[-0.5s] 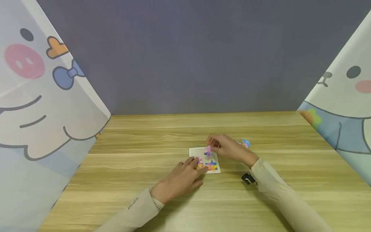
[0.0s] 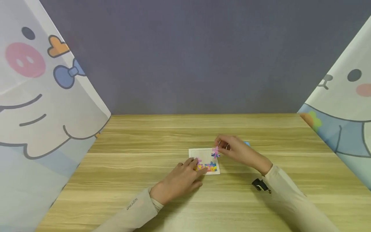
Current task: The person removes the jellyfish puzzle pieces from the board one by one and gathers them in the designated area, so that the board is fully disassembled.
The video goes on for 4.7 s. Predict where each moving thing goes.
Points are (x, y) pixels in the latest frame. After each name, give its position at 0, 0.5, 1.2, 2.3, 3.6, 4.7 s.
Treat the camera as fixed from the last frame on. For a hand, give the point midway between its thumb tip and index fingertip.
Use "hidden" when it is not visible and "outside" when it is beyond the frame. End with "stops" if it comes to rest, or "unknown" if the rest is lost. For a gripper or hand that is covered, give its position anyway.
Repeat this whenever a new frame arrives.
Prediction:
pink and purple puzzle piece: (215, 152) (226, 149) (234, 151) (234, 156) stops
left hand: (204, 179) (204, 179) (204, 179) (204, 180) (203, 180) (194, 179)
right hand: (217, 151) (229, 147) (237, 150) (237, 156) (197, 165) (197, 163)

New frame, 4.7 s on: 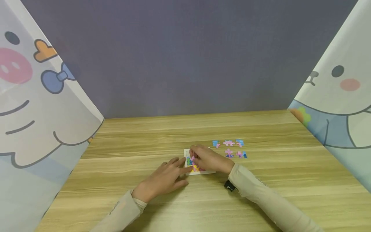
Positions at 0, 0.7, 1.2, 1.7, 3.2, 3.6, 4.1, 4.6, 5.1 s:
green and pink puzzle piece: (191, 160) (192, 158) (195, 154) (204, 147) (217, 151) (217, 153) (217, 153) (217, 155) hidden
right hand: (192, 162) (193, 158) (196, 153) (205, 148) (220, 152) (220, 154) (220, 155) (218, 156) (213, 158)

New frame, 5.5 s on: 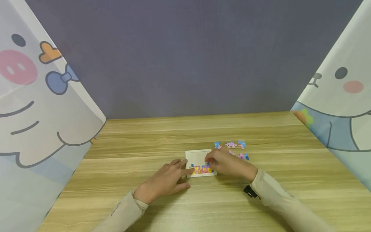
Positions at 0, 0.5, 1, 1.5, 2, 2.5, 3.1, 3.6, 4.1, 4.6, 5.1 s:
blue and yellow corner puzzle piece: (209, 169) (210, 168) (210, 169) (209, 168) (209, 167) (212, 164) (227, 165) (238, 166) (245, 167) stops
right hand: (208, 168) (208, 172) (209, 171) (209, 171) (209, 170) (213, 165) (228, 166) (241, 167) (246, 168) (248, 166) (248, 169)

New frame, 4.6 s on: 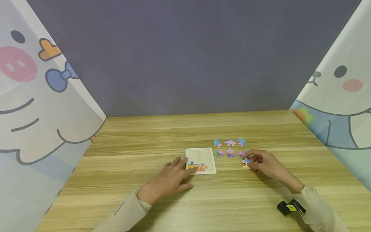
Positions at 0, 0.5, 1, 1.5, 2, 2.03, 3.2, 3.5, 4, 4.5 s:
right hand: (248, 164) (248, 167) (249, 167) (244, 164) (228, 161) (227, 161) (199, 172) stops

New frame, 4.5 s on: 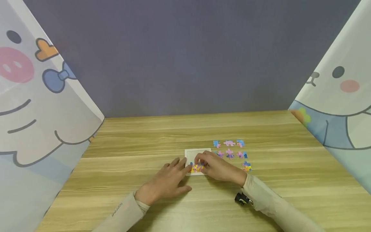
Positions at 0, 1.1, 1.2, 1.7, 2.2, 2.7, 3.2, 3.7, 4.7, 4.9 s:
pink and orange puzzle piece: (199, 168) (222, 158) (223, 159) (227, 161) (229, 163) (230, 165) hidden hidden (231, 165) (231, 165)
right hand: (199, 171) (222, 161) (224, 161) (229, 163) (232, 164) (231, 165) (214, 163) (192, 170) (190, 175) (190, 174)

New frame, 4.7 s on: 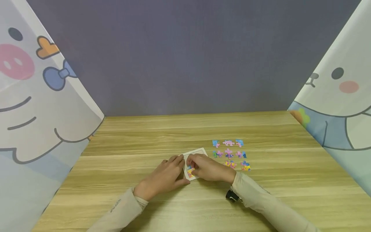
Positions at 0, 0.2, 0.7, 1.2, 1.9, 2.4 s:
yellow corner puzzle piece with blue tab: (191, 172) (191, 172) (191, 171) (192, 165) (215, 161) (218, 164)
right hand: (189, 174) (189, 173) (190, 170) (191, 165) (215, 160) (219, 163)

